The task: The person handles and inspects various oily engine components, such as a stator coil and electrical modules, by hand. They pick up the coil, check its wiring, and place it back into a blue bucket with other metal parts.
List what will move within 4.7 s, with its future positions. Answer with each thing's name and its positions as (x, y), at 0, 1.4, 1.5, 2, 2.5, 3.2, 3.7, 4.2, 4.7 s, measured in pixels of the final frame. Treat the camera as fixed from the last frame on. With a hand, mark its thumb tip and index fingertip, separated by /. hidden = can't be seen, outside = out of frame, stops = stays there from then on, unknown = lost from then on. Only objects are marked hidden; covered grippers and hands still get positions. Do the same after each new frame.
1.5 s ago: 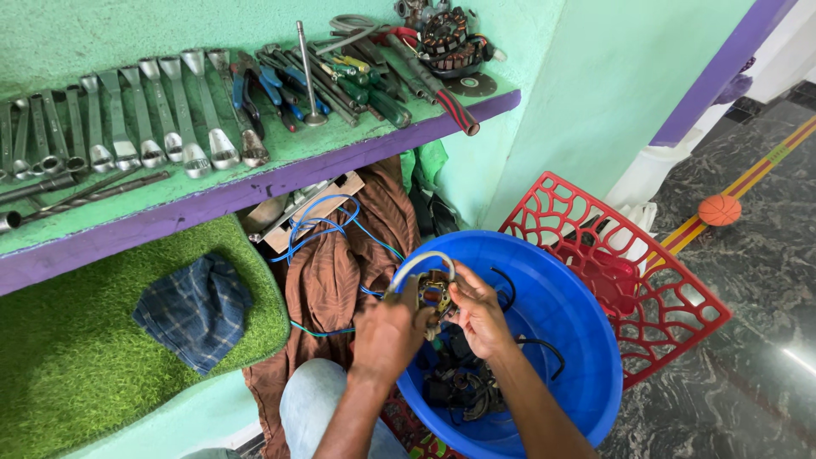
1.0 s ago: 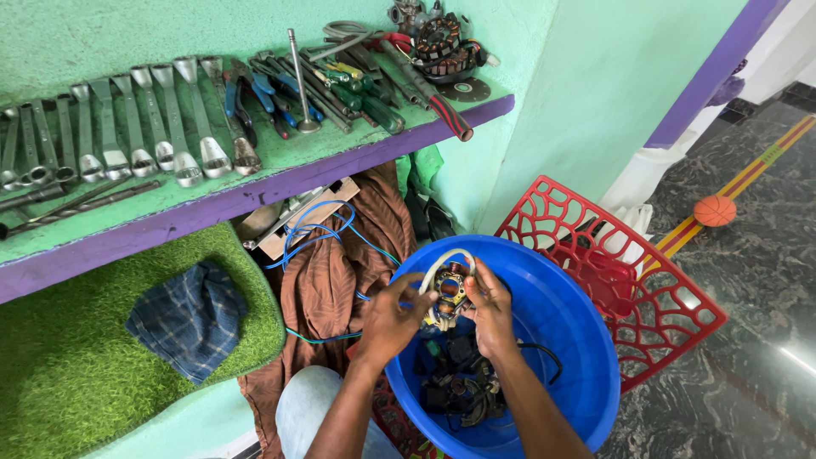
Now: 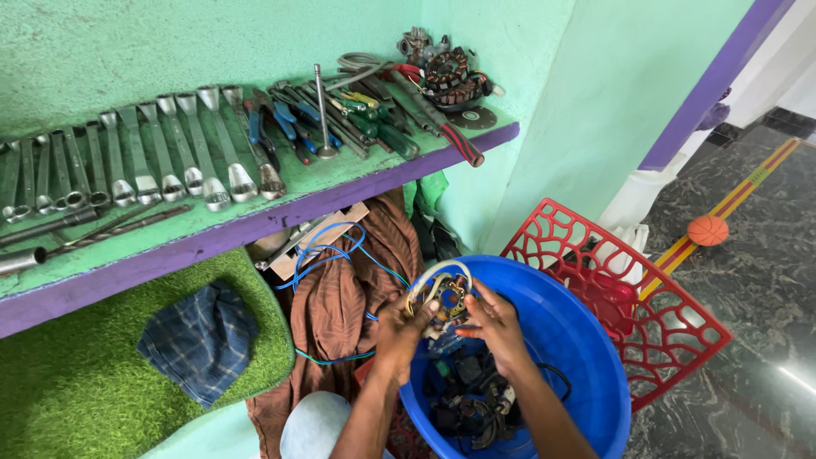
stator coil with looped white cable: (447, 296) (422, 43) (417, 45) (415, 61) stops
left hand: (435, 302)/(437, 291) (407, 119)/(383, 82) (411, 123)/(386, 87) (421, 129)/(390, 100) (426, 136)/(395, 99) (428, 223)/(422, 209) (458, 296)/(461, 294) (467, 320)/(461, 317) (459, 304)/(446, 307)
right hand: (468, 296)/(468, 277) (442, 26)/(439, 38) (438, 27)/(435, 38) (418, 55)/(434, 54) (433, 24)/(441, 31) (534, 263)/(529, 262) (522, 286)/(526, 286) (511, 303)/(515, 297) (457, 406)/(438, 364)

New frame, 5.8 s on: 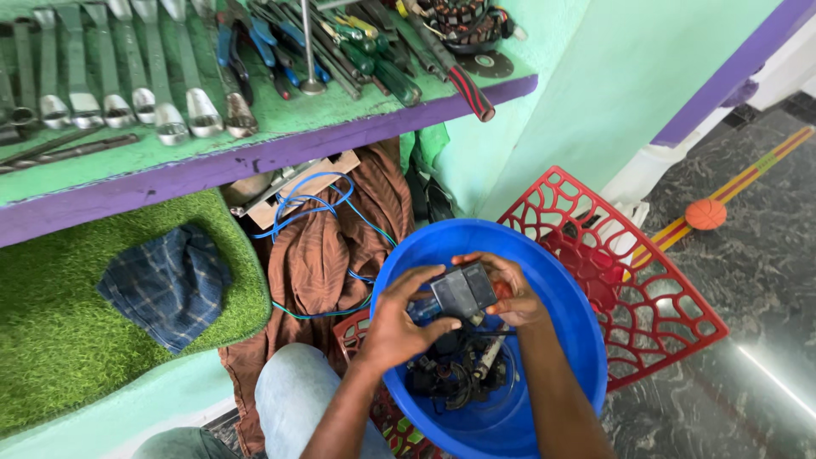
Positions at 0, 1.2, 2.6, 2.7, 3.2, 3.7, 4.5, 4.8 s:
black module with green connector: (463, 291) (404, 265) (487, 64) stops
clear blue plastic packet: (426, 310) (426, 310) (426, 310) (426, 310) (426, 310) (426, 310) (464, 281) (462, 278)
left hand: (456, 323)/(444, 272) (370, 262)/(407, 258) (440, 178)/(429, 129) (440, 177)/(428, 127) (429, 192)/(420, 152) (451, 262)/(443, 239) (450, 316)/(448, 300) (445, 316)/(449, 295)
right hand: (491, 314)/(467, 258) (436, 261)/(429, 235) (494, 89)/(473, 44) (492, 89)/(471, 41) (534, 123)/(545, 95) (494, 249)/(497, 235) (480, 312)/(481, 306) (445, 328)/(455, 310)

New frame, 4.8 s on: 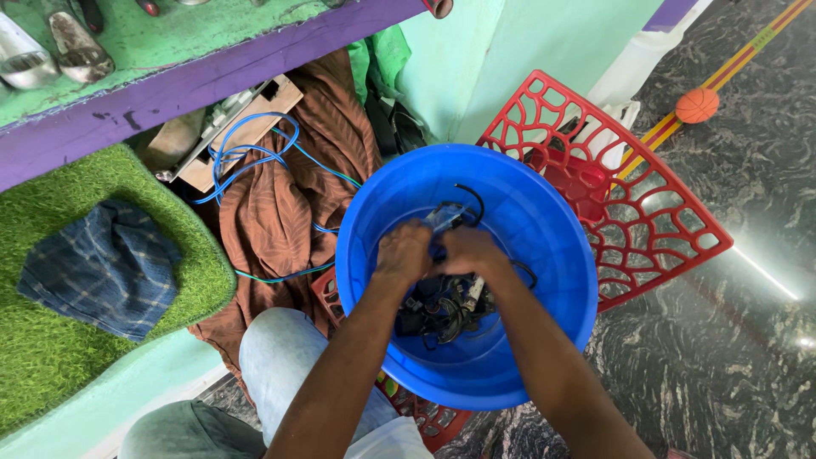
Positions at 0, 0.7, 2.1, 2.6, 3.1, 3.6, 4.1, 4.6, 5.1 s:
black handlebar switch with red button: hidden (441, 236) (390, 272) (407, 292) (369, 205) (284, 158) (349, 150) outside outside
clear blue plastic packet: (441, 219) hidden (377, 284) stops
left hand: (427, 262)/(429, 238) (421, 211)/(418, 202) (421, 305)/(394, 227) (451, 329)/(410, 231) (393, 202)/(377, 151) (271, 168)/(297, 67) (360, 193)/(246, 31) (279, 113)/outside (244, 69)/(243, 9)
right hand: (429, 274)/(438, 252) (440, 268)/(436, 225) (425, 310)/(418, 249) (429, 322)/(430, 250) (425, 309)/(415, 255) (446, 238)/(446, 229) (338, 190)/(392, 39) outside outside

